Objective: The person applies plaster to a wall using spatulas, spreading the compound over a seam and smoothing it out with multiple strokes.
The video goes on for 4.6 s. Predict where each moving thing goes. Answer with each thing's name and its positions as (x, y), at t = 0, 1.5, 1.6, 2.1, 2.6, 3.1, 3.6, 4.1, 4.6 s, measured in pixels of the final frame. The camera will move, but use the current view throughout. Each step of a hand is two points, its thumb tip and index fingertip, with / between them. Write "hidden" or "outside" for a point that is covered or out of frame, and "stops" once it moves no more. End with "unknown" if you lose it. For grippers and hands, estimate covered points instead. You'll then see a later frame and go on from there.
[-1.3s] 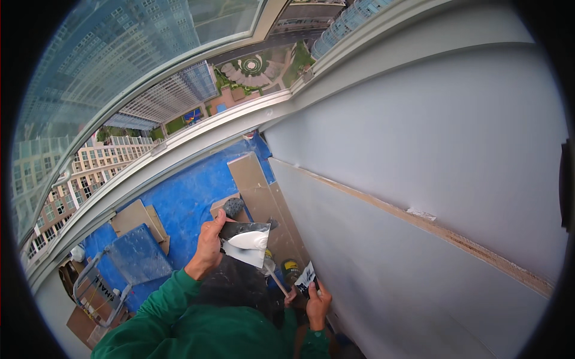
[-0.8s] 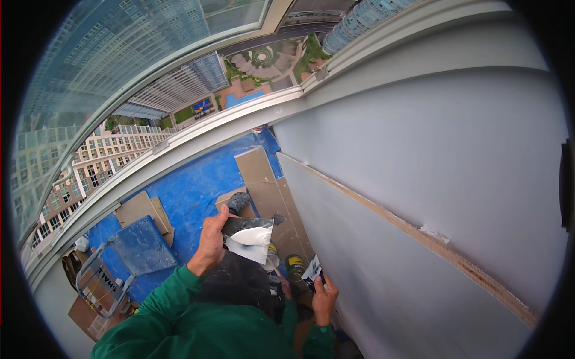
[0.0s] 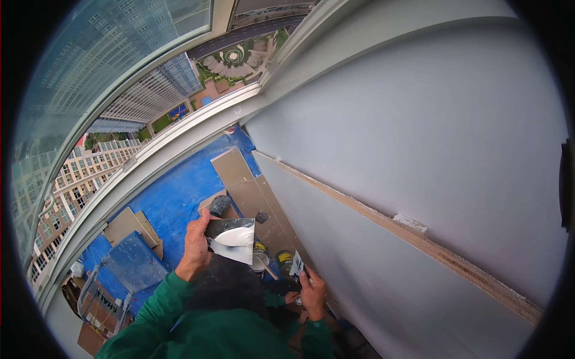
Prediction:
silver metal spatula blade: (233, 239) (365, 325) (371, 331) (320, 327) (299, 299) (313, 291) (232, 262) (315, 319) outside
dark blue spatula blade: (297, 266) (340, 335) (335, 335) (363, 342) (351, 326) (300, 287) (348, 240) (347, 330) (315, 272)
left hand: (202, 208)/(221, 222) (341, 336)/(357, 316) (343, 341)/(357, 324) (312, 330)/(314, 317) (293, 293)/(298, 286) (303, 288)/(300, 270) (205, 257)/(215, 248) (302, 319)/(307, 310) outside
right hand: (302, 272)/(304, 265) (356, 345)/(359, 329) (353, 343)/(353, 331) (373, 351)/(370, 342) (353, 336)/(361, 320) (306, 299)/(305, 288) (349, 250)/(351, 238) (335, 334)/(349, 335) (320, 282)/(320, 270)

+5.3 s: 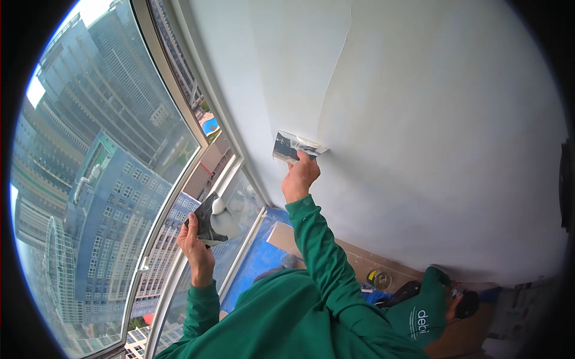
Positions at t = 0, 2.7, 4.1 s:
silver metal spatula blade: (215, 221) (274, 201) (197, 179)
dark blue spatula blade: (296, 148) (299, 199) (301, 209)
left hand: (189, 216)/(199, 217) (254, 186)/(262, 188) (175, 176)/(184, 172)
right hand: (301, 153)/(303, 150) (307, 220)/(304, 197) (310, 214)/(307, 207)

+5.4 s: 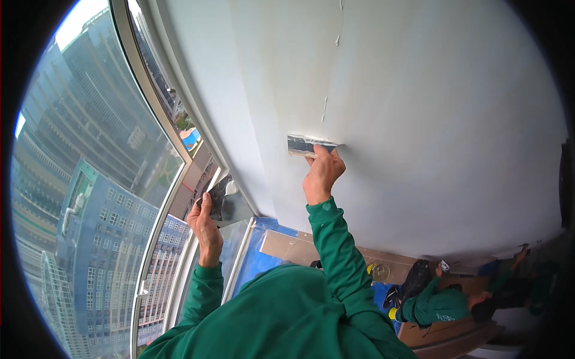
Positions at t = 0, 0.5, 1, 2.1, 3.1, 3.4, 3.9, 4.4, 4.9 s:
silver metal spatula blade: (227, 203) (245, 197) (242, 198) (248, 165) (202, 207) (205, 202) (241, 187) (243, 193) (265, 176)
dark blue spatula blade: (310, 146) outside outside (330, 198) (308, 180) (303, 151) outside (356, 54) (387, 155)
left hand: (204, 194)/(213, 194) (222, 186)/(233, 189) (217, 189)/(227, 193) (215, 157)/(225, 157) (181, 202)/(188, 197) (185, 194)/(192, 190) (219, 175)/(229, 174) (220, 185)/(230, 183) (244, 161)/(257, 159)
right hand: (318, 145)/(318, 144) outside outside (336, 201)/(330, 194) (308, 183)/(309, 181) (309, 151)/(311, 148) outside unknown

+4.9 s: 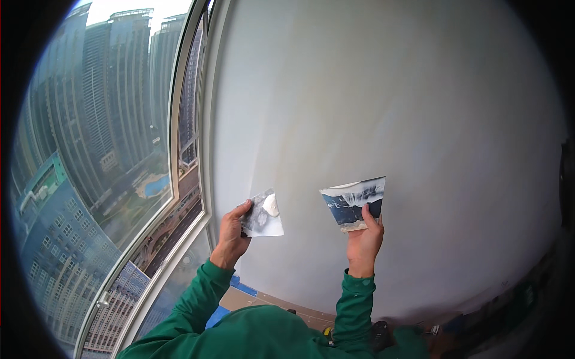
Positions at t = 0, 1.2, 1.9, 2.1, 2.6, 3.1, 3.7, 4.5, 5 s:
silver metal spatula blade: (261, 215) (337, 271) (371, 271) (372, 282) (349, 286) (335, 292) (298, 301) (302, 347) (295, 350)
dark blue spatula blade: (356, 203) (351, 272) (371, 296) (381, 298) (385, 296) (351, 309) outside (302, 353) (301, 353)
left hand: (249, 200)/(257, 201) (329, 252)/(333, 260) (363, 277)/(368, 271) (359, 287)/(367, 281) (350, 278)/(354, 282) (335, 279)/(340, 284) (299, 282)/(300, 287) (300, 344)/(298, 347) (295, 346)/(292, 348)
right hand: (369, 204)/(372, 191) (355, 274)/(350, 270) (386, 302)/(384, 306) (389, 301)/(389, 305) (383, 306)/(389, 302) (340, 327)/(353, 307) outside outside/(303, 355) (301, 358)/(302, 355)

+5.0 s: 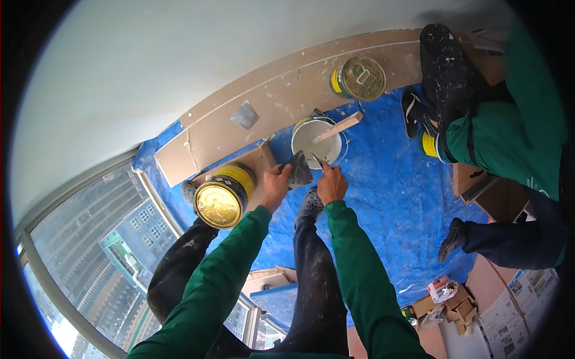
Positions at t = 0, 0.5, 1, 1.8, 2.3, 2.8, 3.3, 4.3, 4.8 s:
silver metal spatula blade: (298, 171) (350, 144) (326, 147) (305, 204) (328, 209) (289, 182) (281, 258) hidden hidden
dark blue spatula blade: (319, 162) (321, 163) (328, 172) (322, 166) (328, 167) (326, 172) outside hidden hidden
wooden stirring stick: (337, 128) (336, 127) (313, 141) (290, 187) (308, 193) (293, 139) (305, 135) stops
left hand: (290, 164)/(291, 167) (345, 141)/(346, 139) (313, 148)/(319, 142) (283, 219)/(294, 208) (305, 220)/(316, 211) (294, 155)/(297, 147) (240, 247)/(265, 223) unknown
right hand: (325, 177)/(324, 164) (327, 171)/(326, 163) (333, 172)/(331, 171) (331, 157)/(329, 157) (333, 157)/(333, 156) (334, 163)/(330, 159) outside unknown

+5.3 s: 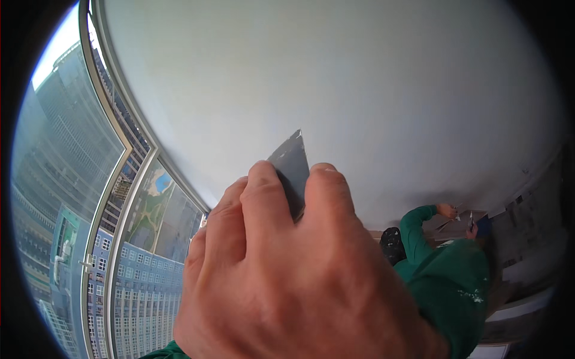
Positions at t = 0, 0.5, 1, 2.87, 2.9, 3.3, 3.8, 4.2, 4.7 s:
silver metal spatula blade: (265, 231) (212, 238) (301, 219) (157, 87) (157, 86) (151, 137) (163, 168) (166, 161) (170, 161)
dark blue spatula blade: (291, 171) (270, 179) (323, 215) (178, 91) (178, 93) (174, 40) (170, 50) (173, 50) (164, 33)
left hand: (210, 220)/(221, 218) (203, 224)/(215, 221) (277, 202)/(287, 206) (142, 88)/(152, 89) (140, 89)/(150, 90) (134, 142)/(140, 141) (150, 172)/(155, 171) (153, 163)/(158, 163) (157, 162)/(162, 162)
right hand: (263, 268)/(244, 237) (239, 283)/(229, 268) (325, 212)/(311, 209) (192, 97)/(169, 93) (192, 100)/(168, 96) (187, 43)/(166, 48) (178, 56)/(168, 56) (183, 55)/(172, 55) (176, 31)/(162, 38)

